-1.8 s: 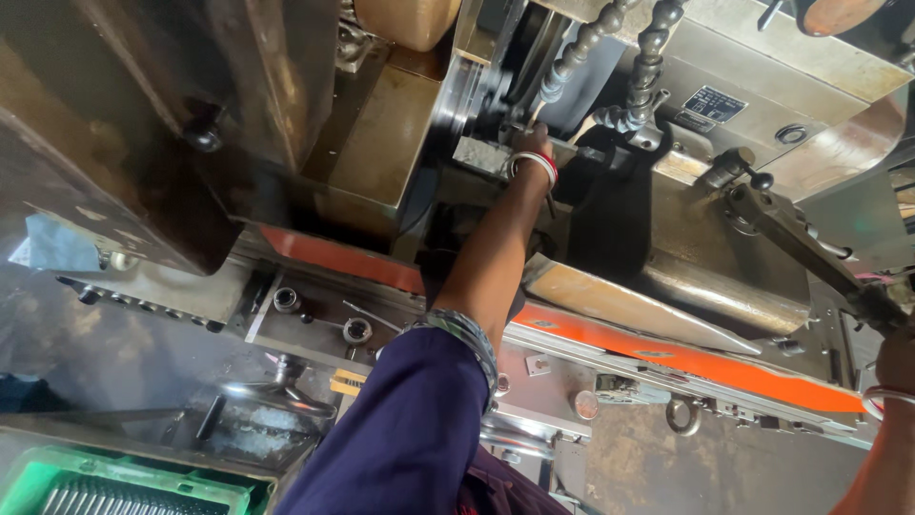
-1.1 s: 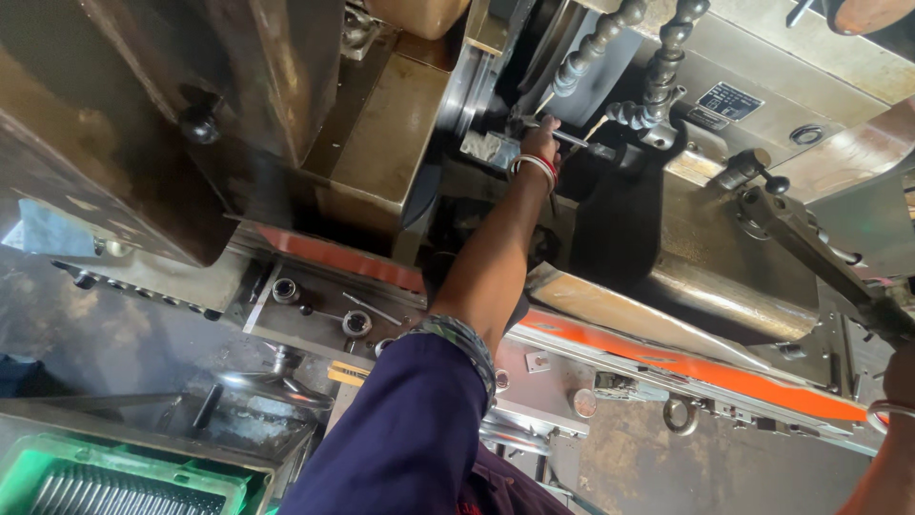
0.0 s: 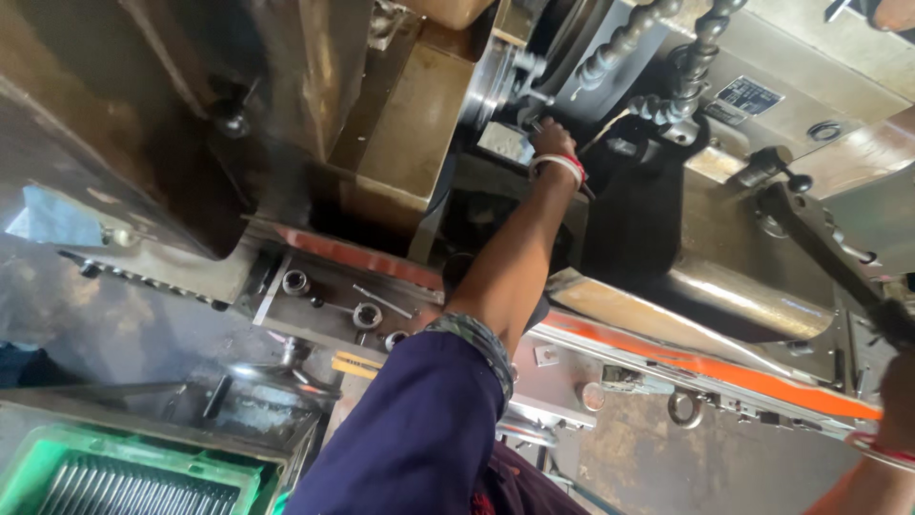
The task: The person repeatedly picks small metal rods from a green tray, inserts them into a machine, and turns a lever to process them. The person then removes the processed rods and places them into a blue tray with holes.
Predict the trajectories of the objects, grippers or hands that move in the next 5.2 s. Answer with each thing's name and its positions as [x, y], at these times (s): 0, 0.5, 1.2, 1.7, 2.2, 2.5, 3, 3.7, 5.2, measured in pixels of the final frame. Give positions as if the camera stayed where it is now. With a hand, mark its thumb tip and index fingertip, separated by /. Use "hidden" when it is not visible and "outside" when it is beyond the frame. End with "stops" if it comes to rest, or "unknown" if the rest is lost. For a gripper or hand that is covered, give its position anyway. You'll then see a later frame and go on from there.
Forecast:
small steel rod: hidden hidden [550, 136] [547, 133] [546, 137] [584, 186] [167, 287] hidden outside
small steel rod: [583, 186] [563, 158] [575, 128] [572, 126] [571, 129] [568, 133] [560, 145] [560, 145] hidden
long metal lever with dark grip: [829, 257] [828, 258] [825, 260] [830, 263] [845, 268] [821, 248] hidden hidden hidden
small metal clamp collar: hidden hidden [510, 130] [505, 127] [501, 125] [428, 155] [148, 272] [114, 464] outside
small metal clamp collar: [532, 120] [527, 131] [536, 106] [529, 105] [533, 109] [521, 120] [476, 162] hidden hidden
thin hex key: hidden hidden hidden hidden hidden [683, 440] [440, 446] [145, 454] hidden
small ball-tipped control lever: [340, 309] [340, 309] [340, 309] [340, 309] [340, 309] [340, 309] [338, 306] [332, 331] [332, 331]
left hand: [602, 122]/[576, 113] [541, 110]/[551, 122] [540, 100]/[542, 98] [536, 98]/[542, 94] [534, 101]/[538, 100] [589, 138]/[591, 117] [202, 285]/[175, 259] [117, 426]/[138, 454] outside

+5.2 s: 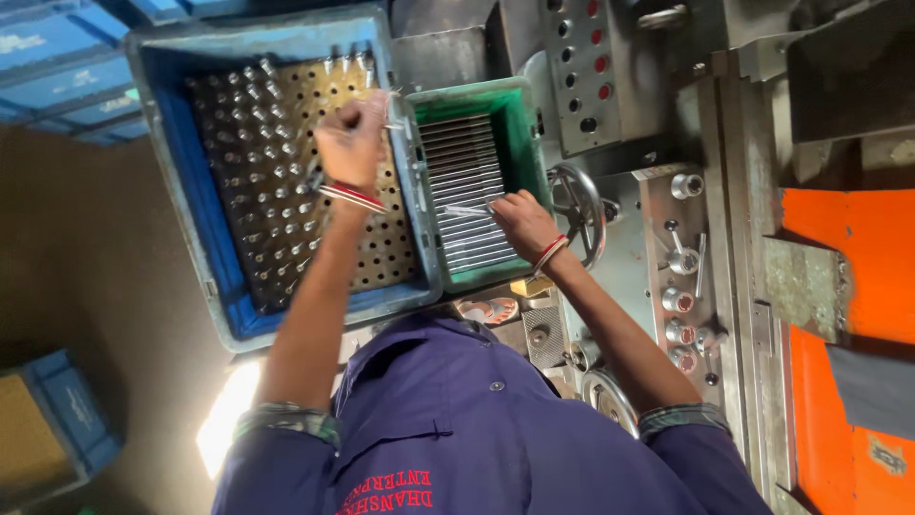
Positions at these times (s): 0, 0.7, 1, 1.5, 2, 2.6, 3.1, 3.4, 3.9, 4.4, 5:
small steel rod: [369, 126] [330, 71] [331, 73] [333, 78] [333, 78] [333, 78] [333, 78] hidden hidden hidden hidden
small steel rod: [469, 210] [515, 252] [556, 216] [534, 218] [555, 273] [492, 272] [479, 213] [473, 183] [528, 182] outside hidden
small metal clamp collar: [343, 120] [350, 71] [354, 49] [499, 163] [552, 210] [555, 252] [569, 233] [563, 195] [554, 138] hidden hidden
thin hex key: hidden hidden hidden hidden hidden [569, 283] [575, 279] [605, 354] hidden hidden hidden
left hand: [383, 98]/[387, 126] [364, 63]/[363, 67] [392, 55]/[368, 59] [500, 146]/[500, 179] [575, 204]/[573, 208] [577, 246]/[560, 259] [597, 235]/[587, 247] [482, 151]/[482, 162] [576, 123]/[573, 125] outside outside
right hand: [490, 215]/[490, 210] [512, 253]/[512, 246] [542, 223]/[545, 215] [558, 253]/[557, 257] [542, 297]/[559, 291] [571, 300]/[579, 294] [587, 300]/[567, 336] [586, 343]/[566, 361] [580, 490]/[580, 492] outside outside

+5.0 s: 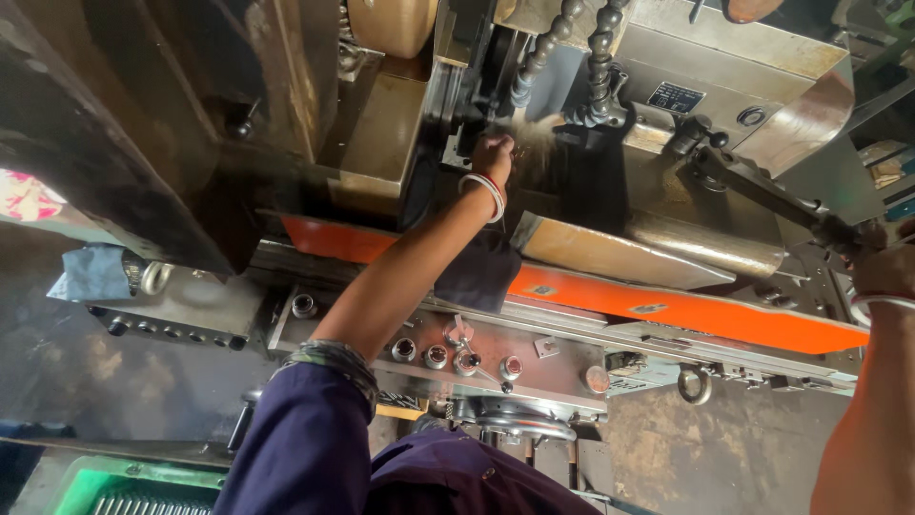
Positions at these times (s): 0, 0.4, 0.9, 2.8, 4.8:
small steel rod: hidden hidden hidden [538, 135] [517, 143]
small steel rod: hidden hidden hidden [538, 185] [532, 133]
small metal clamp collar: hidden hidden hidden [499, 126] [480, 148]
left hand: [514, 129]/[514, 129] [527, 166]/[527, 163] [527, 166]/[528, 167] [528, 106]/[531, 130] [497, 118]/[498, 115]
right hand: [869, 216]/[881, 227] [867, 218]/[856, 240] [869, 218]/[862, 235] [884, 239]/[887, 232] unknown

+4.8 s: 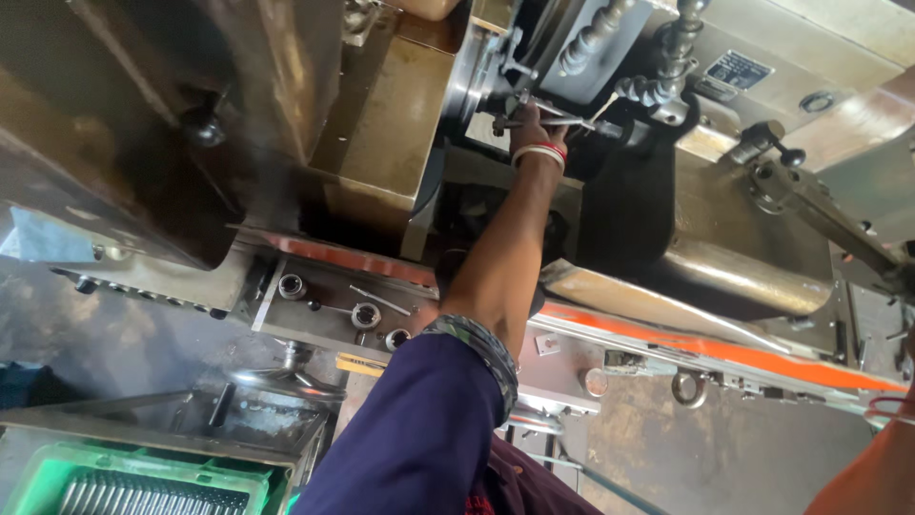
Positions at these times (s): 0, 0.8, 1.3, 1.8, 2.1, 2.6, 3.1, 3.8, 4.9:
small steel rod: [543, 123] [586, 157] [232, 264] [144, 510] outside outside outside hidden outside
small steel rod: hidden hidden hidden hidden hidden hidden [209, 513] [235, 490] outside
small metal clamp collar: [500, 124] [380, 183] [235, 254] [91, 467] outside outside outside hidden [181, 500]
thin hex key: hidden [727, 434] [430, 446] [138, 458] [95, 495] outside hidden hidden hidden
left hand: [525, 90]/[526, 86] [581, 106]/[583, 93] [268, 267]/[248, 239] [87, 438]/[123, 452] [43, 500]/[80, 505] outside outside outside [164, 483]/[184, 486]

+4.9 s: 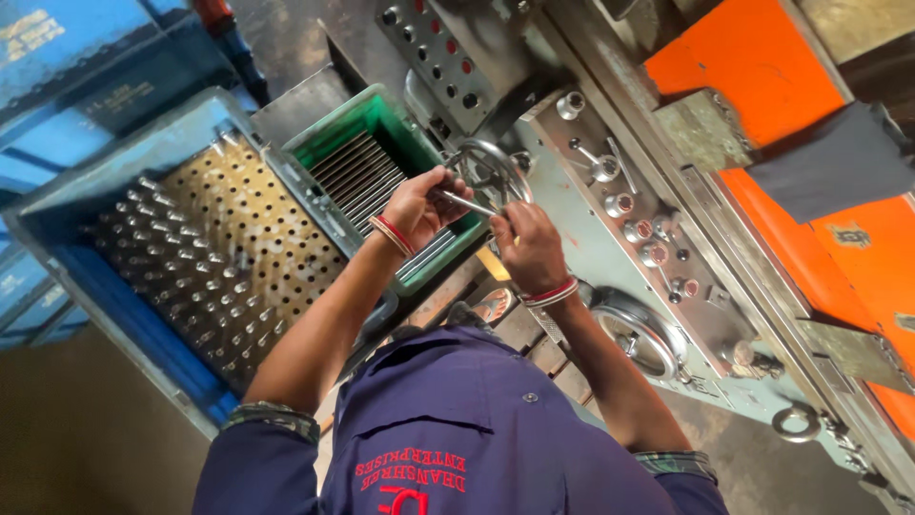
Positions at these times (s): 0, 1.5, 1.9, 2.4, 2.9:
small steel rod: [469, 203] [446, 240] [351, 239] [414, 234] [366, 225]
small metal clamp collar: [439, 189] [466, 175] [334, 206] [404, 198] [350, 187]
thin hex key: hidden [491, 204] [592, 360] [583, 364] [566, 369]
left hand: [438, 168]/[449, 180] [458, 151]/[453, 169] [328, 186]/[339, 184] [400, 180]/[406, 182] [347, 168]/[354, 170]
right hand: [491, 219]/[500, 222] [503, 226]/[506, 262] [595, 364]/[579, 381] [579, 363]/[565, 371] [561, 363]/[565, 376]

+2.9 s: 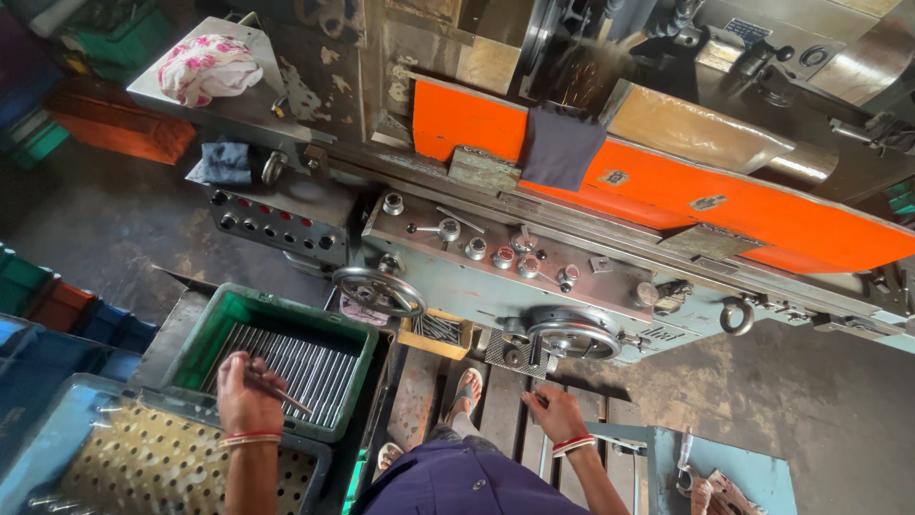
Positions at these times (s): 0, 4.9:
left hand: [234, 358]/[242, 355] [580, 47]/[581, 59]

